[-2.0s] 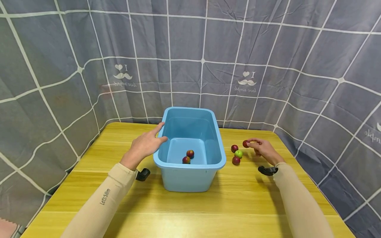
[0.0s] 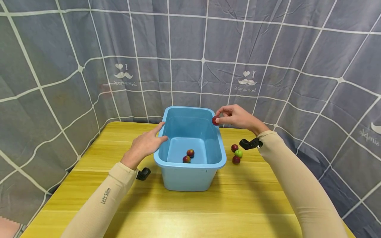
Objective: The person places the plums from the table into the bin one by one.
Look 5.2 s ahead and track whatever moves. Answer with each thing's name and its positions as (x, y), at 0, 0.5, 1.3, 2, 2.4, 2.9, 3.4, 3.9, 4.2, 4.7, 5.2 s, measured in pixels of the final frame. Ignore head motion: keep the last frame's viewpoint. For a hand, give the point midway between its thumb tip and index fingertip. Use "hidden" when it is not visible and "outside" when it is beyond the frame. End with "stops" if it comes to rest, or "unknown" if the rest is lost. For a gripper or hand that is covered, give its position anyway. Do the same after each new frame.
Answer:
dark red plum: (215, 120) (202, 121) (190, 125) (187, 137) stops
right hand: (214, 120) (199, 120) (187, 125) (196, 126) (208, 127) (222, 131) (228, 135) (234, 139) (236, 142) (238, 147) (239, 150)

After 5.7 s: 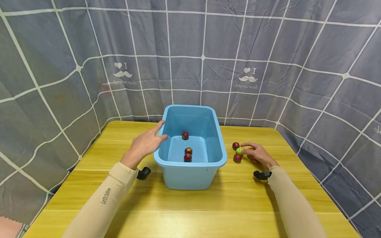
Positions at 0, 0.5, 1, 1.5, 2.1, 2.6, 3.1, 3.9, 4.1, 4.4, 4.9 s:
green plum: (239, 151) (240, 151) (240, 151) (241, 148) (241, 143) (238, 137) (234, 131) (223, 125) (221, 125) (214, 123) (204, 123)
right hand: (240, 149) (239, 150) (239, 151) (240, 148) (240, 142) (238, 136) (234, 131) (223, 124) (220, 124) (214, 123) (203, 122)

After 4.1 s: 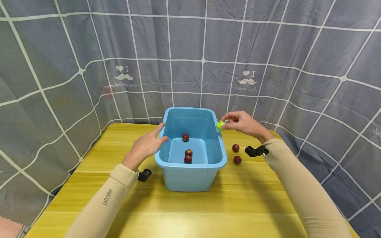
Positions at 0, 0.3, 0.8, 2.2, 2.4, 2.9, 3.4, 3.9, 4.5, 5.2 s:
green plum: (221, 126) (215, 123) (205, 122) (188, 127) (178, 147) stops
right hand: (220, 125) (214, 124) (204, 124) (188, 128) (188, 127) (199, 125) (216, 125) (228, 129) (234, 135) (237, 141)

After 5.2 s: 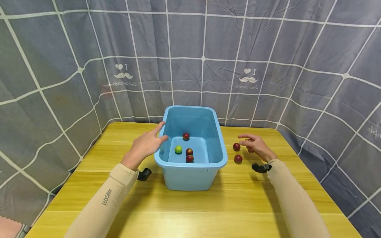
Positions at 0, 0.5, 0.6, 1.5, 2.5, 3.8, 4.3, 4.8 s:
dark red plum: (236, 147) (236, 147) (236, 147) (236, 146) (236, 147) (235, 134) (233, 128) (225, 123)
right hand: (237, 140) (237, 144) (237, 145) (235, 146) (236, 146) (234, 133) (232, 128) (224, 123)

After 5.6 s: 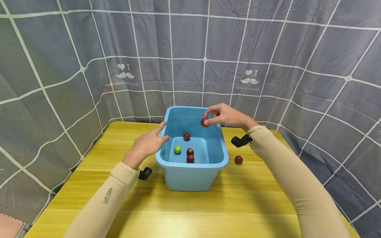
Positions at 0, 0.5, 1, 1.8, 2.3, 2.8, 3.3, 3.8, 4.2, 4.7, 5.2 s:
dark red plum: (205, 122) (195, 124) (188, 129) (179, 159) stops
right hand: (202, 121) (191, 124) (186, 129) (199, 129) (215, 129) (227, 134) (235, 140) (239, 146) (240, 150) (240, 155) (238, 157)

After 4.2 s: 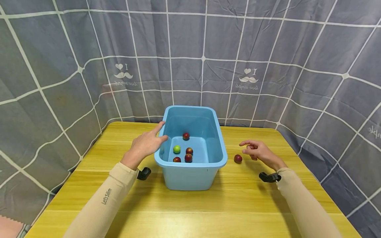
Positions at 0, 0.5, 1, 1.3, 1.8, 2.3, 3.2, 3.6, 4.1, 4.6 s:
dark red plum: (238, 159) (238, 159) (238, 159) (237, 158) (238, 159) (238, 159) (237, 151) (236, 147) (235, 139) (231, 133)
right hand: (239, 149) (239, 154) (238, 156) (237, 156) (237, 158) (237, 157) (236, 150) (236, 146) (234, 138) (231, 131)

